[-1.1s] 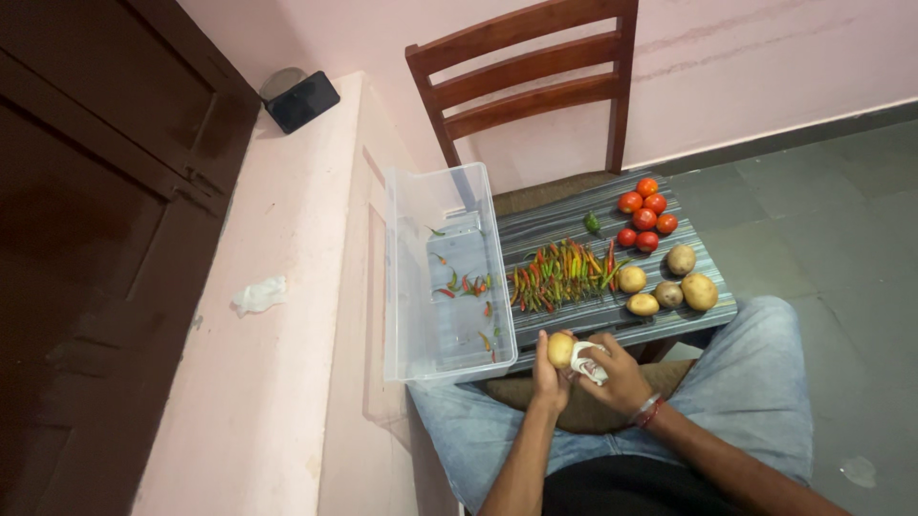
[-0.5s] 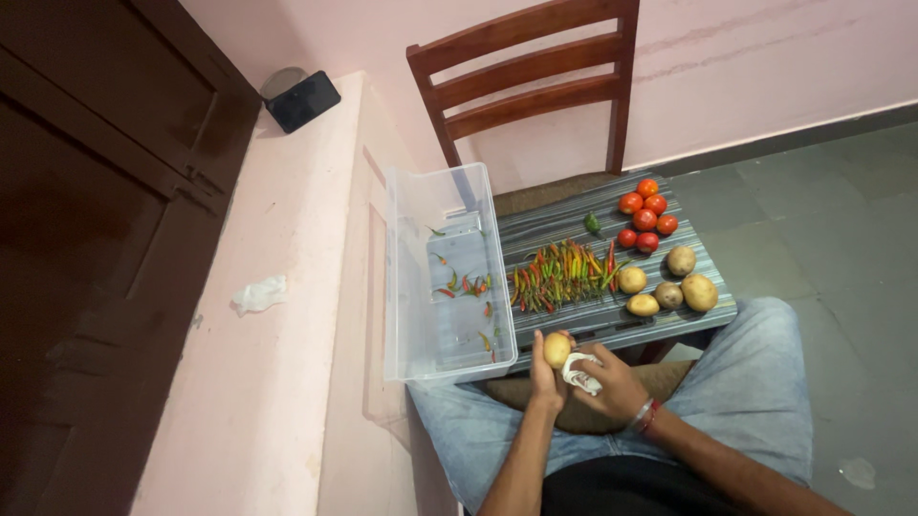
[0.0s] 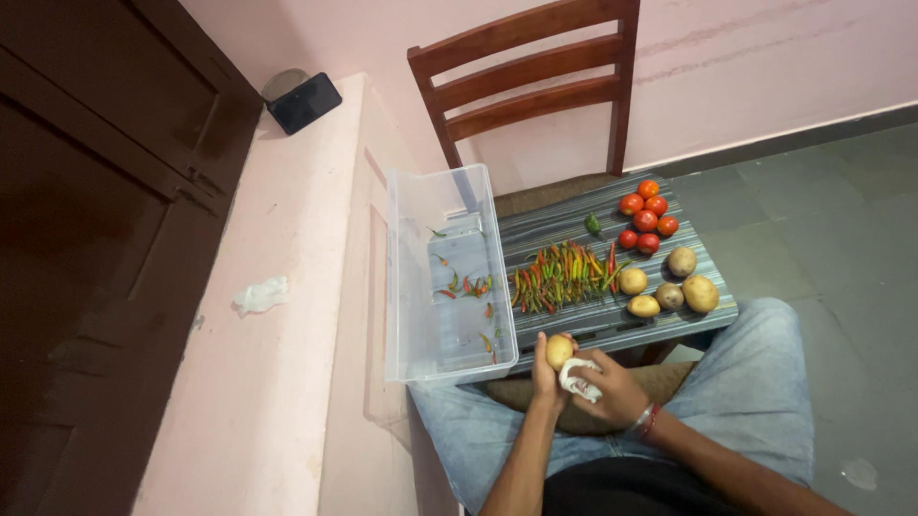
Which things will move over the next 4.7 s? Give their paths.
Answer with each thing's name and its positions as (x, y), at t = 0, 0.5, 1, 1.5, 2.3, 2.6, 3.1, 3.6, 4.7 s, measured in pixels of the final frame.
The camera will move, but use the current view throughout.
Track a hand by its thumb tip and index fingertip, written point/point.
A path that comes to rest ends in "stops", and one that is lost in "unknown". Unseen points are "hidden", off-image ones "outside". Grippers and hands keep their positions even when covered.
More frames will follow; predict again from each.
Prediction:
yellow potato: (559, 350) (562, 350) (566, 352) (570, 354) (581, 366) (573, 345) (573, 355) (573, 364) (574, 365)
crumpled white tissue: (579, 378) (581, 376) (592, 358) (594, 356) (600, 349) (582, 368) (584, 363) (591, 355) (592, 355)
left hand: (539, 334)/(566, 339) (543, 334)/(570, 340) (549, 335)/(573, 339) (556, 333)/(581, 338) (575, 344)/(590, 336) (558, 337)/(585, 341) (565, 339)/(581, 338) stops
right hand: (574, 396)/(571, 371) (575, 394)/(572, 367) (582, 375)/(581, 349) (584, 371)/(584, 345) (592, 364)/(592, 339) (579, 385)/(572, 362) (583, 378)/(585, 351) (589, 372)/(587, 346) (587, 371)/(586, 344)

